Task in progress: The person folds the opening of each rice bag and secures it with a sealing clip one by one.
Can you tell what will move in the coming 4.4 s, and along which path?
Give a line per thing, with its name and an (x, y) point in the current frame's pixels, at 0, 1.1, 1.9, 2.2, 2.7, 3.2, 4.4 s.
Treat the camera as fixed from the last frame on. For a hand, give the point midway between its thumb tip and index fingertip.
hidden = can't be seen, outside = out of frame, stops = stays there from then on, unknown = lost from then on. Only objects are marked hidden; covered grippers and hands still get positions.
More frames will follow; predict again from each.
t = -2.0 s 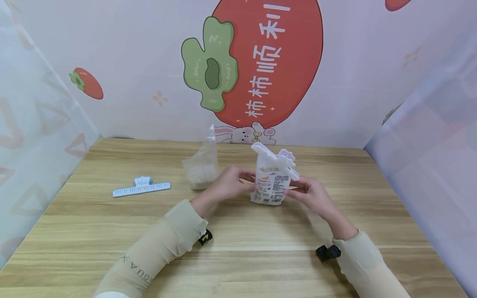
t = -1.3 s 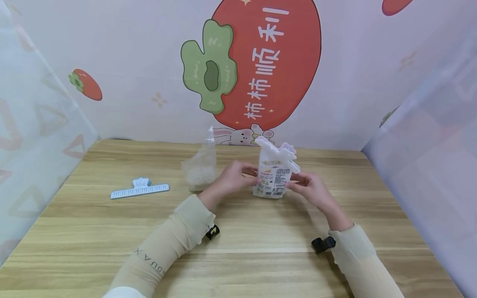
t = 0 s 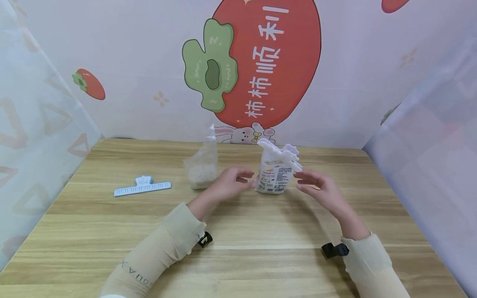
clear plastic rice bag: (203, 170) (203, 170) (203, 170) (203, 170) (202, 169) (202, 170) (212, 185)
left hand: (255, 180) (173, 181) (182, 172) (185, 174) (192, 176) (193, 178) (202, 194)
right hand: (297, 179) (254, 195) (224, 177) (220, 172) (214, 172) (212, 171) (222, 187)

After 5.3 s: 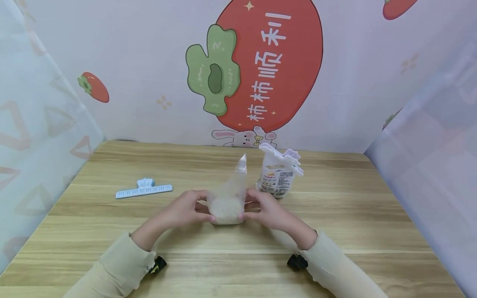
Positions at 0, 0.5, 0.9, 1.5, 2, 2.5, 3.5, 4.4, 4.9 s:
clear plastic rice bag: (227, 204) (239, 211) (243, 215) (242, 215) (243, 214) (244, 213) stops
left hand: (217, 214) (227, 220) (233, 221) (239, 203) (247, 197) (246, 193) stops
right hand: (239, 210) (249, 216) (253, 219) (257, 194) (258, 188) (260, 186) (259, 190) (257, 185) (256, 186)

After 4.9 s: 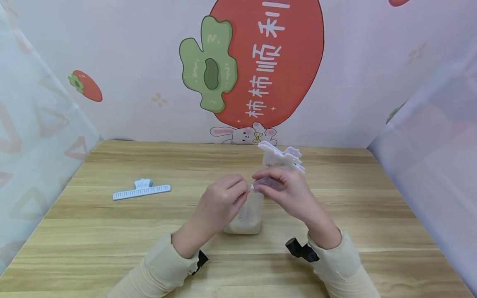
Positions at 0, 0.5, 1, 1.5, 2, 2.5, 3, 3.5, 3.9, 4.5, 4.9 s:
left hand: (249, 192) (251, 193) (252, 193) (252, 196) (248, 192) (240, 197) (235, 197) (238, 197) (240, 200) stops

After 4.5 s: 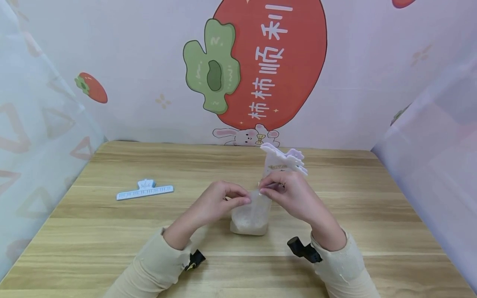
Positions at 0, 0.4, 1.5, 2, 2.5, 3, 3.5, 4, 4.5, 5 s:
left hand: (251, 202) (251, 204) (251, 204) (248, 209) (245, 207) (255, 199) (251, 200) (243, 204) (237, 207) (213, 198)

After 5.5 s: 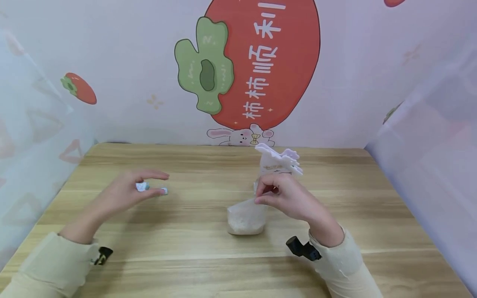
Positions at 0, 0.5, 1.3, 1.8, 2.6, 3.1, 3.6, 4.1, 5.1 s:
blue sealing clip: (143, 189) (143, 189) (138, 195) (139, 194) (141, 199) (144, 199) (160, 200) (180, 207) (200, 212)
left hand: (165, 187) (145, 179) (139, 187) (138, 189) (143, 192) (148, 194) (160, 197) (180, 205) (199, 212)

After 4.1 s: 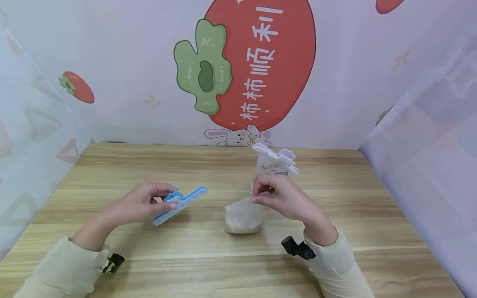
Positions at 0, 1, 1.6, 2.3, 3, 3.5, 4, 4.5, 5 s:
blue sealing clip: (180, 204) (200, 209) (205, 214) (211, 214) (221, 213) (222, 212) (228, 209) (233, 206) (233, 206)
left hand: (178, 204) (197, 211) (201, 215) (207, 216) (218, 215) (220, 214) (224, 213) (229, 210) (230, 209)
right hand: (254, 202) (254, 202) (253, 202) (253, 203) (250, 206) (261, 206) stops

